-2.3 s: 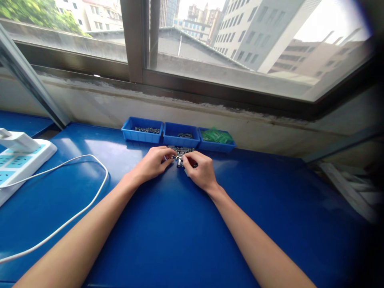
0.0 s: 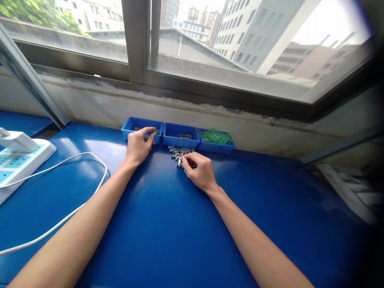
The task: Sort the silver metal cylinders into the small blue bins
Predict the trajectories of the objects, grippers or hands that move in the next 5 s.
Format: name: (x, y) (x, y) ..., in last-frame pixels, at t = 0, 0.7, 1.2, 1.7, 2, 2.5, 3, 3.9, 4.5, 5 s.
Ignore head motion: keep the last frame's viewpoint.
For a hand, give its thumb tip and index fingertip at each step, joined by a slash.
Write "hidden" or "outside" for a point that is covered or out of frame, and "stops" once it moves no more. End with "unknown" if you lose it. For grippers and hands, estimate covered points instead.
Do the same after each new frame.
pile of silver metal cylinders: (181, 155) (181, 155) (181, 155) (181, 155) (181, 155) (181, 155) (181, 155) (193, 160) (184, 159) (182, 159)
long silver metal cylinder: hidden hidden hidden (196, 181) (196, 181) (196, 181) (196, 181) (196, 180) (184, 169) hidden
silver metal cylinder: hidden hidden hidden (191, 159) (194, 156) (190, 151) (192, 148) hidden hidden hidden
left hand: (156, 133)/(157, 130) (179, 169)/(184, 163) (178, 167)/(182, 164) (180, 166)/(184, 164) (180, 166)/(184, 164) (180, 166)/(184, 163) (181, 165)/(185, 159) (181, 166)/(184, 155) (177, 167)/(177, 156) (171, 159)/(173, 160)
right hand: (183, 159)/(182, 162) (185, 170)/(189, 170) (191, 173)/(187, 172) (190, 164)/(190, 158) (195, 155)/(195, 153) (192, 155)/(196, 149) (194, 147)/(193, 147) (196, 186)/(197, 153) (192, 168)/(189, 158) (187, 167)/(182, 161)

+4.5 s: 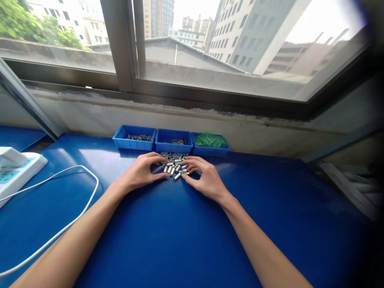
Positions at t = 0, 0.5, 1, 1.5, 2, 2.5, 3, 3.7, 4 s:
small silver metal cylinder: hidden (163, 164) (167, 156) (159, 147) hidden hidden hidden hidden hidden
left hand: (169, 174)/(170, 163) (163, 166)/(166, 167) (170, 157)/(167, 160) (160, 148)/(159, 144) (149, 140)/(148, 128) (161, 163)/(165, 161) stops
right hand: (185, 175)/(181, 164) (179, 174)/(174, 168) (180, 171)/(176, 168) stops

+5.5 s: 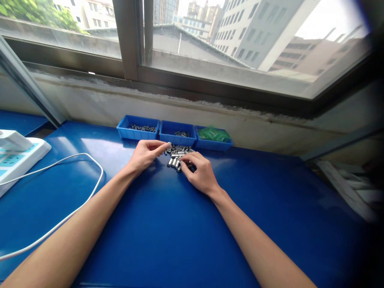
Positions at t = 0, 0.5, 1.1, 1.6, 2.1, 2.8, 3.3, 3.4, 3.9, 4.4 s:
small silver metal cylinder: (169, 145) (169, 148) (170, 148) (161, 137) hidden hidden hidden hidden hidden hidden
small silver metal cylinder: hidden hidden hidden hidden hidden (167, 153) (170, 145) (171, 147) (163, 139) (143, 122)
left hand: (172, 146)/(169, 147) (173, 151)/(166, 151) (174, 151)/(172, 152) (165, 136)/(163, 136) (149, 126)/(149, 120) (166, 155)/(170, 154) (173, 147)/(169, 145) (173, 149)/(170, 146) (166, 139)/(163, 140) (145, 124)/(146, 121)

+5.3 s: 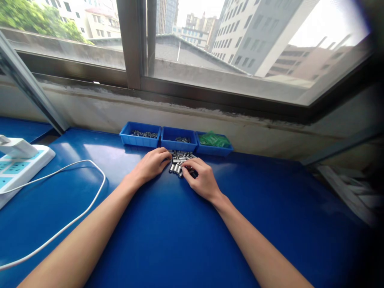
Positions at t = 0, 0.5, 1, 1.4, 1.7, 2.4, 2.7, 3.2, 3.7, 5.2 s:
small silver metal cylinder: hidden hidden hidden hidden hidden (166, 167) (168, 167) (158, 140) (148, 134) hidden
left hand: (170, 160)/(173, 160) (167, 159)/(175, 155) (173, 151)/(174, 145) (170, 143)/(168, 151) (169, 143)/(163, 156) (169, 162)/(169, 165) (167, 167)/(168, 169) (160, 139)/(159, 141) (148, 132)/(149, 132) (170, 161)/(171, 162)

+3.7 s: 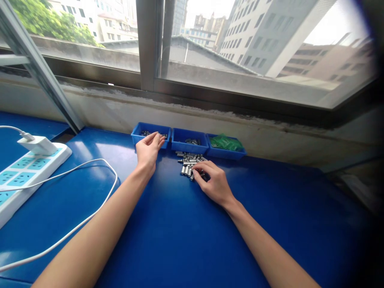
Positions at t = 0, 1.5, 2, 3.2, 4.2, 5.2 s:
small silver metal cylinder: hidden hidden hidden (182, 169) (176, 148) hidden
left hand: (160, 134)/(161, 133) (180, 163)/(181, 164) (181, 162)/(175, 163) (183, 170)/(181, 168) (178, 146)/(177, 148) (181, 154)/(184, 152)

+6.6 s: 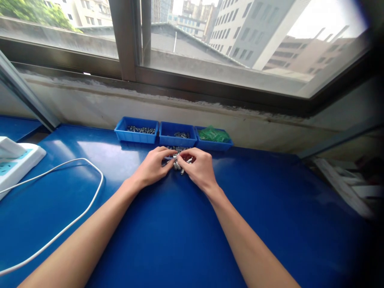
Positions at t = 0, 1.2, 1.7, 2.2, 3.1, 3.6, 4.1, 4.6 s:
small silver metal cylinder: hidden hidden (179, 151) (180, 151) (158, 136) hidden hidden hidden
left hand: (175, 160)/(180, 154) (147, 128)/(143, 121) (176, 154)/(181, 149) (182, 155)/(182, 152) (159, 136)/(161, 134) (167, 158)/(172, 154) (168, 160)/(173, 155) (173, 154)/(170, 153)
right hand: (178, 157)/(177, 158) (177, 160)/(176, 163) (181, 151)/(182, 151) (182, 150)/(184, 150) (171, 157)/(167, 154) (174, 157)/(168, 154) (174, 158)/(169, 153) (175, 152)/(177, 148)

